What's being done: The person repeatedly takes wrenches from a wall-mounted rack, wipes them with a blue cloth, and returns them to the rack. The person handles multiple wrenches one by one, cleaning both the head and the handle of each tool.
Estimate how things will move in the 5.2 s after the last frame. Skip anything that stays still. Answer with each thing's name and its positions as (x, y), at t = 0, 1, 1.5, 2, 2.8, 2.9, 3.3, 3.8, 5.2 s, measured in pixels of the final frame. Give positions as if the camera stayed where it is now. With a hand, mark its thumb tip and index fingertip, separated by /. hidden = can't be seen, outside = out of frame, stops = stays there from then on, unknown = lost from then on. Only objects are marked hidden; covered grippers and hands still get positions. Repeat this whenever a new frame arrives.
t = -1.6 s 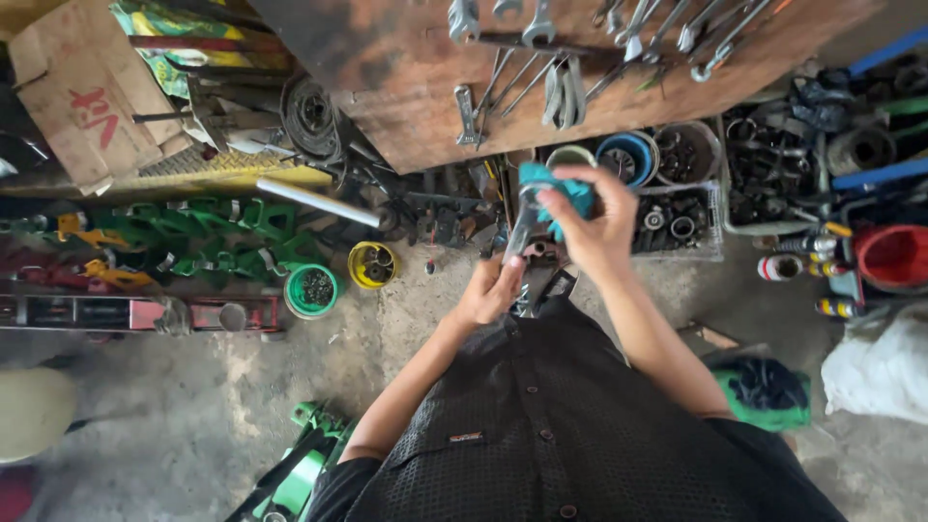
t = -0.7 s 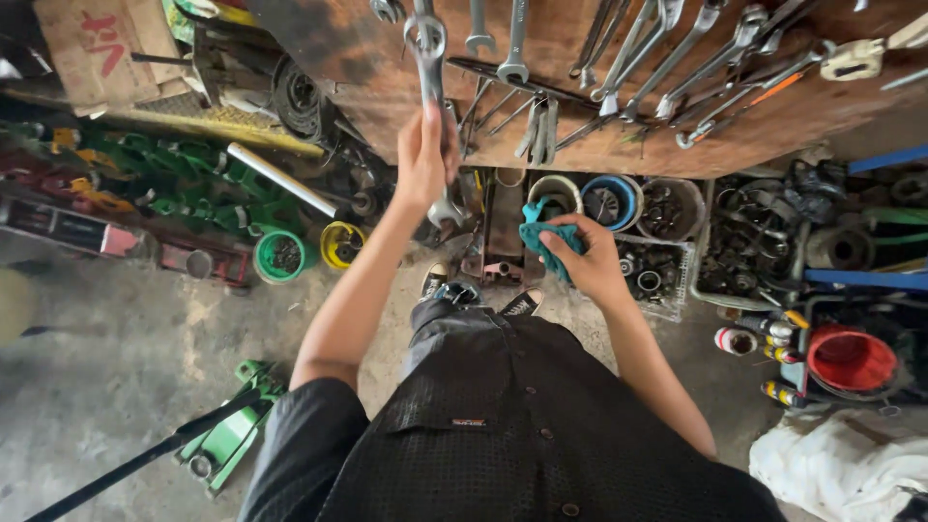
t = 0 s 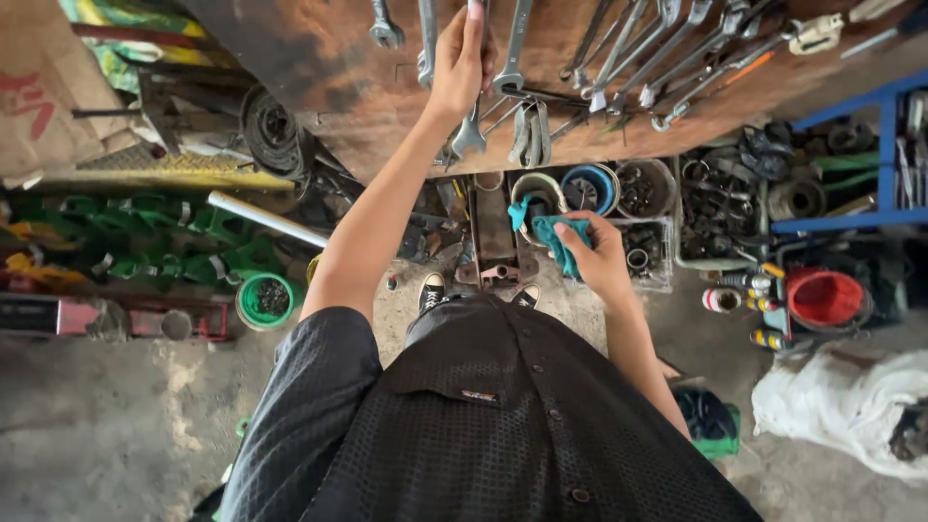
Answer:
blue cloth: (560, 239) hidden hidden (540, 85) (627, 249) (630, 246) (615, 241) (606, 246) (490, 190)
silver combination wrench: (473, 65) (512, 79) (497, 84) (469, 102) (495, 64) (491, 61) (479, 50) (453, 26) (453, 26)
medium silver combination wrench: hidden hidden hidden (569, 19) (640, 228) (644, 227) (629, 219) (618, 225) (506, 191)
left hand: (472, 8)/(485, 41) (498, 22)/(543, 44) (472, 11)/(544, 34) (453, 58)/(485, 97) (495, 7)/(491, 32) unknown

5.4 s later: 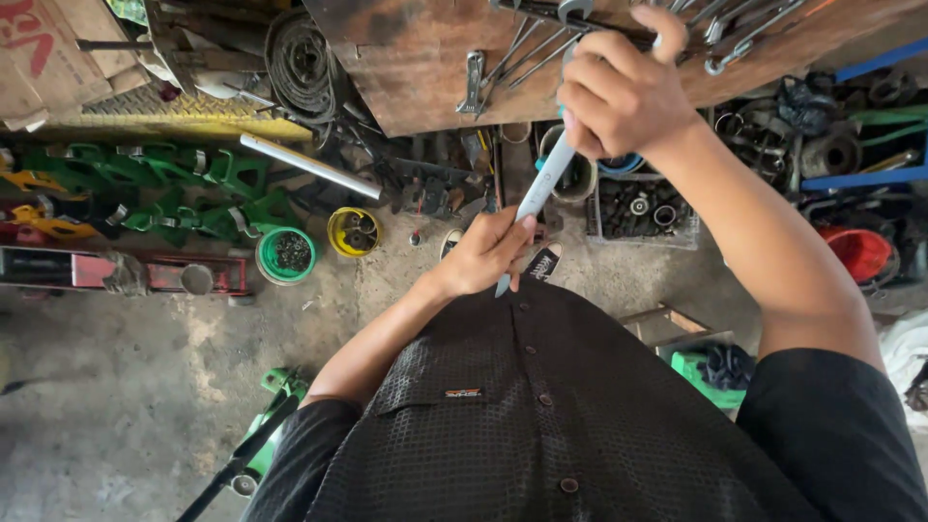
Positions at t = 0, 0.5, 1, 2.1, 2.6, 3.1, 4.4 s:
blue cloth: (563, 112) (611, 113) (660, 114) (562, 162) (537, 228) (546, 242) (542, 175)
medium silver combination wrench: (558, 162) (559, 183) (589, 187) (567, 166) (508, 170) (491, 196) (535, 149)
left hand: (531, 222)/(526, 246) (548, 245)/(542, 252) (576, 251)/(561, 256) (585, 186)/(589, 154) (505, 97)/(513, 128) (471, 140)/(476, 138) (527, 120)/(514, 103)
right hand: (567, 107)/(576, 99) (529, 199)/(550, 192) (642, 98)/(646, 100) (550, 186)/(547, 181) (497, 228)/(517, 237) (517, 260)/(536, 269) (521, 178)/(513, 162)

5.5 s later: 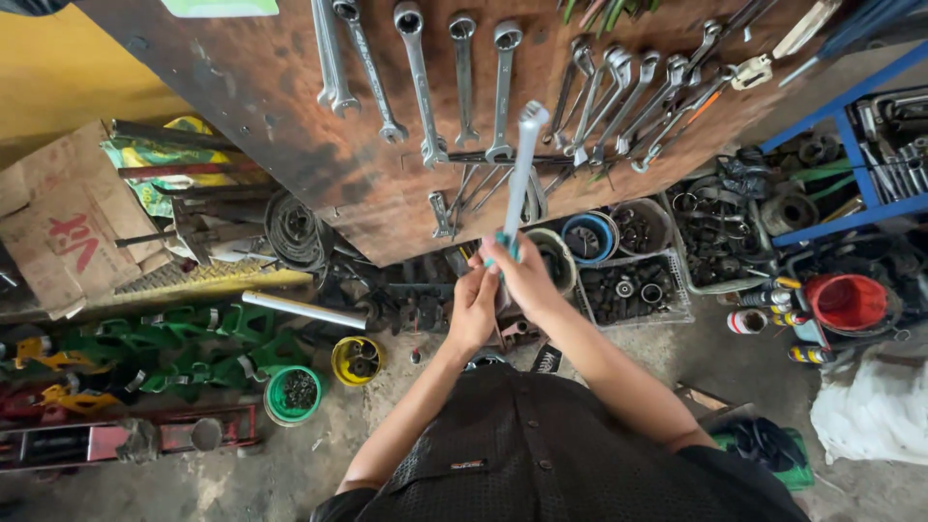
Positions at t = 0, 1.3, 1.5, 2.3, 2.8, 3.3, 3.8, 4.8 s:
blue cloth: (505, 248) (541, 253) (533, 265) (499, 311) hidden hidden hidden (602, 199)
medium silver combination wrench: (515, 207) (512, 237) (522, 246) (519, 256) (518, 271) (523, 279) (521, 301) (571, 247)
left hand: (497, 271)/(501, 293) (496, 299)/(492, 326) (497, 317)/(490, 335) (484, 343)/(499, 335) (486, 345)/(491, 334) (481, 350)/(491, 342) (482, 322)/(490, 328) (541, 308)/(524, 333)
right hand: (489, 240)/(489, 247) (517, 233)/(526, 239) (497, 280)/(489, 272) (500, 308)/(476, 299) (517, 236)/(513, 231) (525, 243)/(538, 234) (495, 298)/(537, 305) (590, 167)/(603, 176)

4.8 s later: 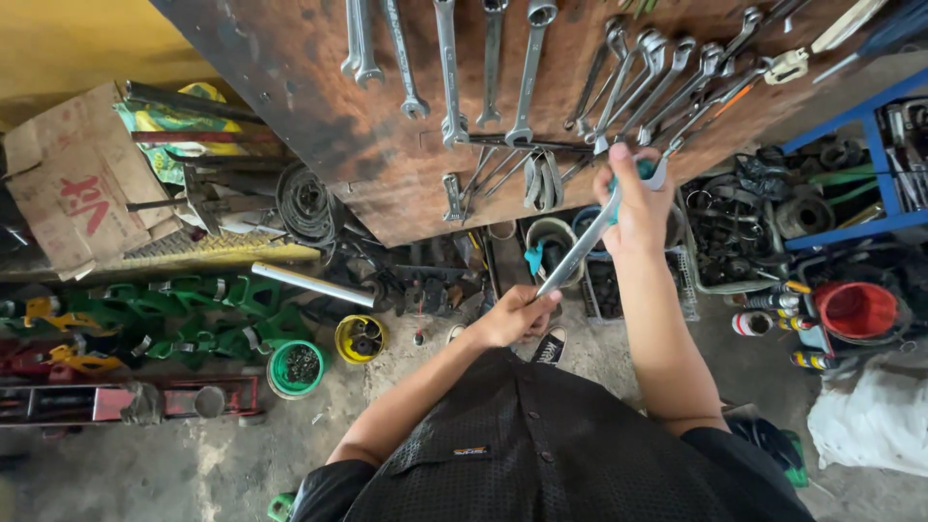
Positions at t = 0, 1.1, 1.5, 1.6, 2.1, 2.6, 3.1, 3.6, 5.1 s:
blue cloth: (629, 186) (533, 258) (541, 253) (543, 251) (553, 246) (562, 240) (604, 198) (583, 197) (599, 352)
medium silver combination wrench: (592, 235) (556, 248) (536, 253) (545, 255) (532, 277) (564, 248) (558, 237) (549, 237) (496, 86)
left hand: (555, 295)/(536, 320) (527, 294)/(513, 316) (521, 297)/(510, 318) (518, 293)/(511, 320) (515, 281)/(517, 314) (547, 284)/(532, 282) (532, 287)/(528, 303) (523, 274)/(515, 287) (502, 112)/(502, 124)
right hand: (620, 151)/(633, 162) (541, 250)/(541, 242) (541, 247)/(544, 231) (547, 235)/(552, 222) (515, 296)/(505, 282) (606, 208)/(558, 244) (615, 159)/(604, 187) (591, 155)/(577, 175) (605, 332)/(597, 338)

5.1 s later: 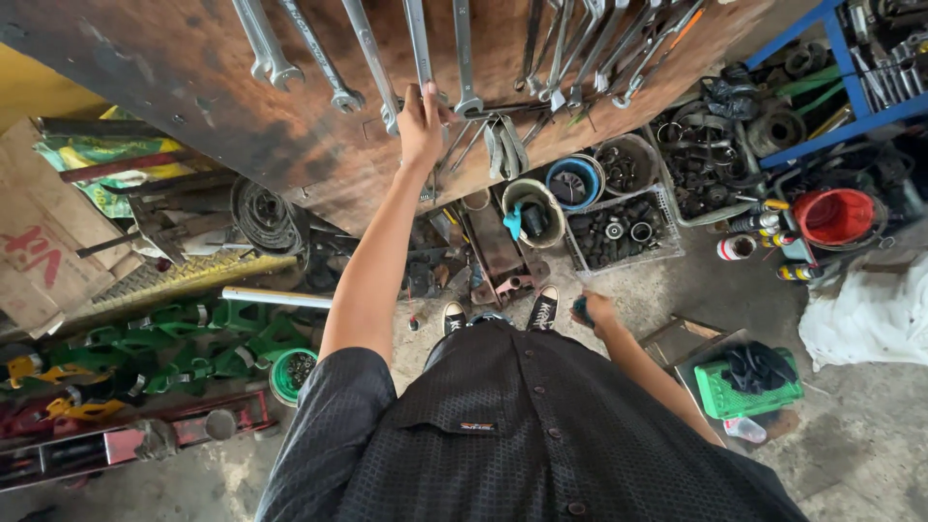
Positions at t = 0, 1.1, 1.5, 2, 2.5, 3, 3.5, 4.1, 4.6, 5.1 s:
blue cloth: (581, 309) (589, 321) (595, 325) (588, 288) (493, 234) (489, 201) (456, 261) (469, 190) (482, 123) (491, 112)
large silver combination wrench: (464, 52) (466, 20) (495, 63) (520, 160) (480, 283) (474, 256) (442, 248) (454, 254) (464, 241) (464, 227)
left hand: (431, 85)/(436, 97) (498, 37)/(447, 22) (481, 38)/(478, 56) (521, 139)/(531, 157) (509, 245)/(514, 255) (476, 293)/(473, 302) (463, 304)/(467, 293) (475, 317)/(477, 313) (481, 310)/(480, 310) (478, 293)/(479, 295)
right hand: (584, 288)/(578, 296) (596, 302)/(590, 307) (603, 306)/(596, 312) (600, 266)/(589, 276) (498, 231)/(496, 224) (488, 196)/(489, 190) (454, 256)/(449, 257) (449, 270)/(422, 269) (486, 113)/(473, 115) (493, 78)/(474, 70)

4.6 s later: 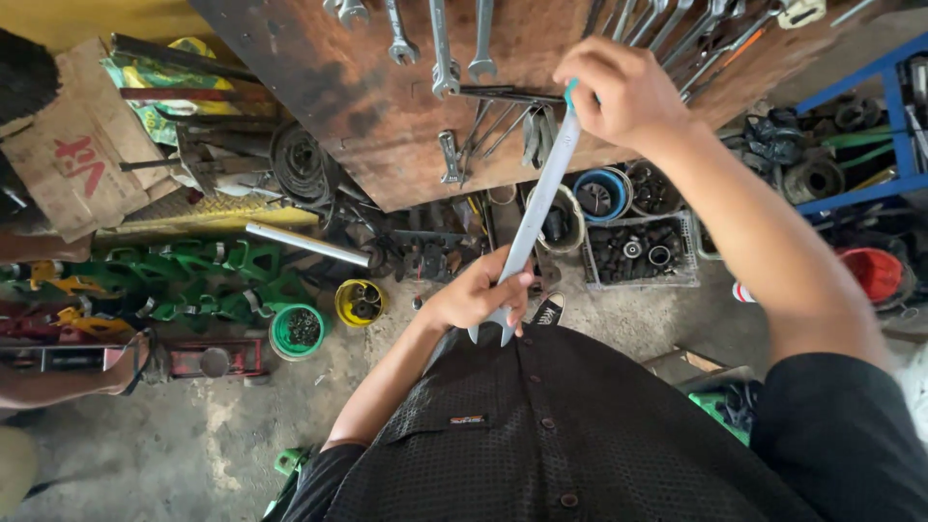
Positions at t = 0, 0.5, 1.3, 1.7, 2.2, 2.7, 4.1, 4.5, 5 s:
blue cloth: (571, 94) (573, 92) (581, 103) (534, 190) (512, 236) (502, 252) (491, 246) (540, 256) (595, 172)
large silver combination wrench: (544, 196) (537, 190) (547, 170) (532, 162) (505, 208) (439, 171) (468, 200) (522, 221) (598, 166)
left hand: (530, 281)/(527, 281) (529, 265)/(528, 268) (534, 239)/(540, 254) (523, 241)/(532, 248) (504, 126)/(519, 140) (393, 80)/(421, 84) (438, 127)/(471, 126) (512, 143)/(546, 147) (556, 264)/(558, 275)
right hand: (577, 85)/(564, 85) (583, 58)/(566, 47) (599, 42)/(567, 91) (529, 139)/(518, 171) (496, 182)/(504, 214) (475, 268)/(484, 288) (456, 254)/(468, 267) (507, 195)/(524, 225) (638, 74)/(628, 127)

